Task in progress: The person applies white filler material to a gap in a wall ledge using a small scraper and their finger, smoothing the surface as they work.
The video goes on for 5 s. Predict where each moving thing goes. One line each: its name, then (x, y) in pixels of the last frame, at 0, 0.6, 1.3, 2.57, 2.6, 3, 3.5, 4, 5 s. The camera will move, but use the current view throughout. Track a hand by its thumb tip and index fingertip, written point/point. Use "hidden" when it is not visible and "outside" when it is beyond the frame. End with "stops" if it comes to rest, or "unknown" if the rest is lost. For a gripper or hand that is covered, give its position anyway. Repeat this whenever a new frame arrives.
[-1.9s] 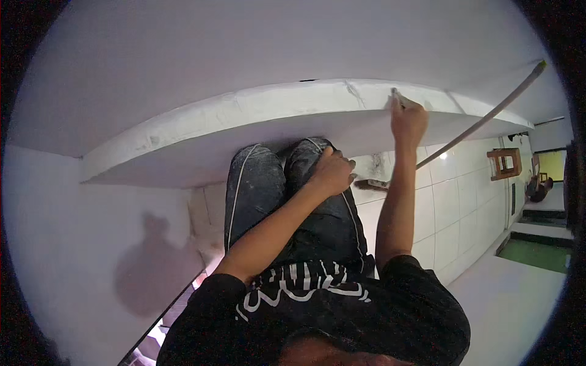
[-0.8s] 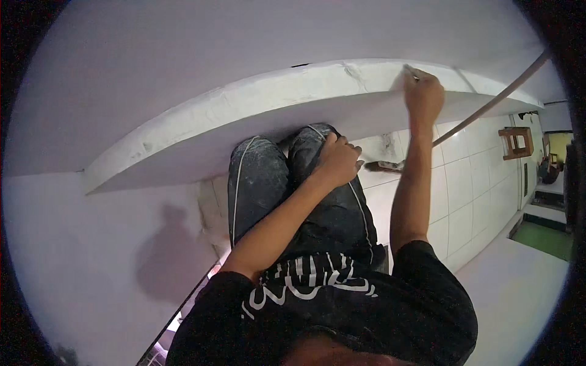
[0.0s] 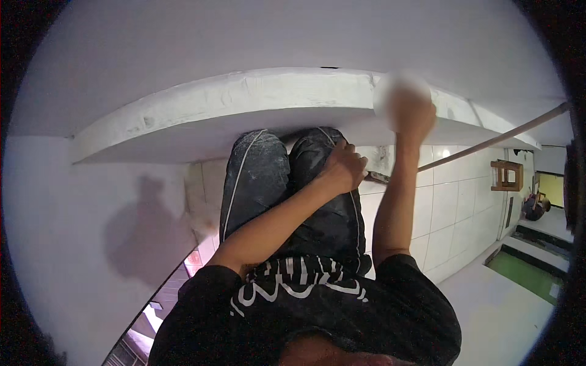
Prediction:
small flat gray scraper: (432, 97) (434, 98) (408, 83) (381, 83) (383, 83) (415, 88) (399, 82) (394, 81) (414, 84)
right hand: (398, 86)/(403, 85) (420, 87)/(427, 95) (404, 81)/(408, 84) (384, 82)/(390, 81) (382, 82)/(388, 82) (415, 84)/(418, 86) (398, 85)/(398, 80) (394, 80)/(395, 78) (411, 81)/(419, 89)

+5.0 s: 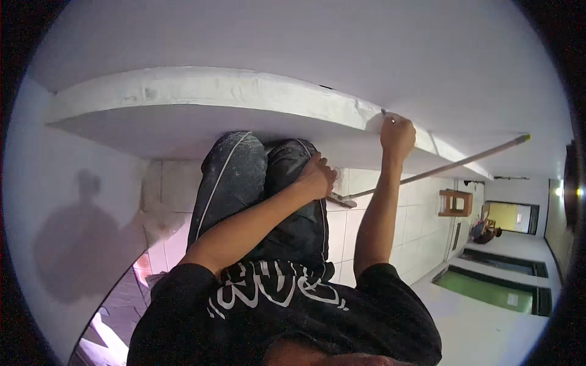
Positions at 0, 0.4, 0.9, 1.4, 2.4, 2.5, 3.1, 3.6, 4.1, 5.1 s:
small flat gray scraper: (387, 115) (377, 114) (382, 116) (394, 124) (362, 118) (389, 130) (378, 121) (372, 113) (397, 129) (364, 114)
right hand: (386, 112)/(390, 120) (373, 112)/(378, 119) (381, 113)/(385, 123) (393, 122)/(392, 126) (365, 126)/(366, 121) (389, 130)/(392, 123) (380, 135)/(383, 121) (369, 127)/(367, 126) (391, 141)/(395, 134) (362, 125)/(363, 112)

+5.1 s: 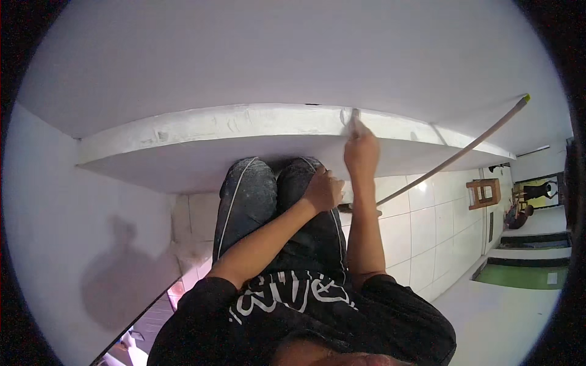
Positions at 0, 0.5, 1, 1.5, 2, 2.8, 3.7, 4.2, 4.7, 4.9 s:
small flat gray scraper: (355, 118) (394, 126) (367, 127) (351, 120) (373, 132) (366, 123) (294, 114) (319, 126) (327, 136) (346, 142)
left hand: (342, 193)/(336, 187) (344, 195)/(338, 187) (343, 194)/(338, 185) (341, 193)/(335, 188) (339, 193)/(336, 186) (342, 192)/(340, 186) (345, 190)/(344, 170) (345, 191)/(347, 183) (348, 185)/(348, 176) (343, 167)/(339, 172)
right hand: (355, 129)/(354, 117) (397, 136)/(399, 122) (368, 131)/(369, 115) (352, 134)/(352, 119) (372, 144)/(376, 123) (365, 129)/(368, 117) (298, 125)/(296, 113) (319, 135)/(322, 118) (332, 151)/(332, 137) (348, 166)/(352, 145)

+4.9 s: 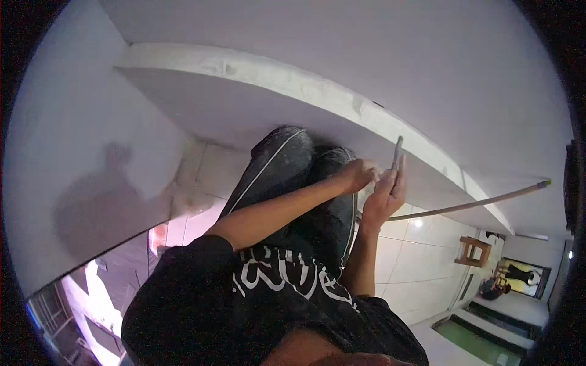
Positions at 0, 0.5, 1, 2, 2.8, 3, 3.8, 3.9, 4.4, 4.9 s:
small flat gray scraper: (397, 153) (288, 163) (145, 56) (148, 55) (151, 52) (167, 52) (208, 55) (215, 56) (188, 52) (165, 55)
left hand: (380, 174)/(373, 177) (292, 178)/(296, 178) (141, 80)/(141, 85) (143, 65)/(143, 53) (150, 57)/(150, 55) (166, 55)/(162, 66) (205, 62)/(203, 54) (207, 67)/(211, 51) (183, 60)/(185, 53) (156, 56)/(152, 51)
right hand: (391, 173)/(401, 158) (297, 180)/(300, 162) (314, 173)/(320, 157) (309, 174)/(310, 159) stops

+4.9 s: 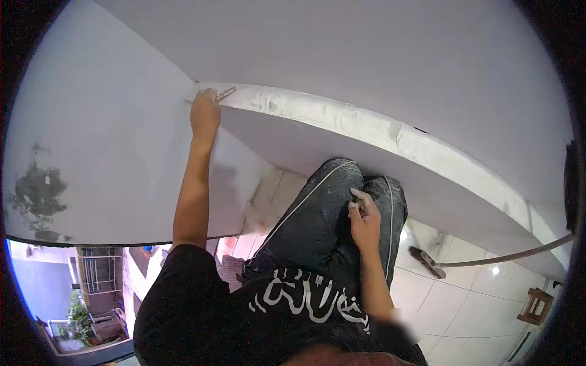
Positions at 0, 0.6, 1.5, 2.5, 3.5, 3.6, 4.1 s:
small flat gray scraper: (225, 94) (236, 91) (215, 89) (271, 91) (249, 92) (251, 93) (247, 90)
left hand: (217, 96)/(215, 91) (233, 96)/(231, 91) (214, 91)/(210, 91) (266, 95)/(264, 96) (246, 97)/(245, 96) (245, 97)/(241, 96) (244, 93)/(236, 90)

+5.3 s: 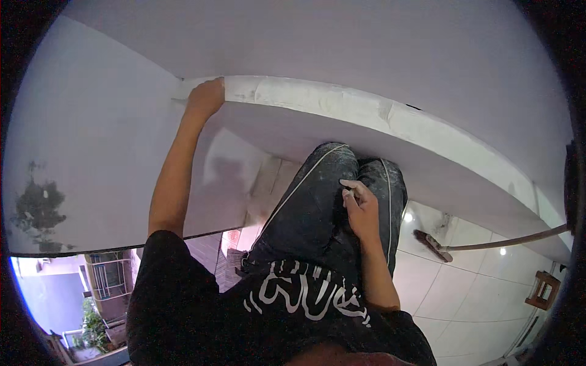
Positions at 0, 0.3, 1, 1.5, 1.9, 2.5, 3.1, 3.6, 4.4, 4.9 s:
small flat gray scraper: (223, 86) (242, 84) (246, 84) (262, 84) (258, 90) (251, 85) (272, 87) (275, 86) (260, 85) (377, 174)
left hand: (218, 87)/(217, 86) (240, 85)/(236, 84) (241, 85)/(239, 85) (257, 84)/(253, 83) (253, 86)/(246, 93) (247, 84)/(241, 84) (264, 85)/(262, 86) (267, 88)/(265, 89) (257, 89)/(254, 93) (372, 173)/(371, 176)
right hand: (345, 191)/(343, 183) (346, 191)/(343, 183) (346, 193)/(343, 186) (345, 193)/(342, 186) (345, 192)/(342, 185) (344, 192)/(341, 186) (345, 192)/(342, 186) (345, 192)/(342, 187) (343, 192)/(340, 187) (373, 188)/(385, 167)

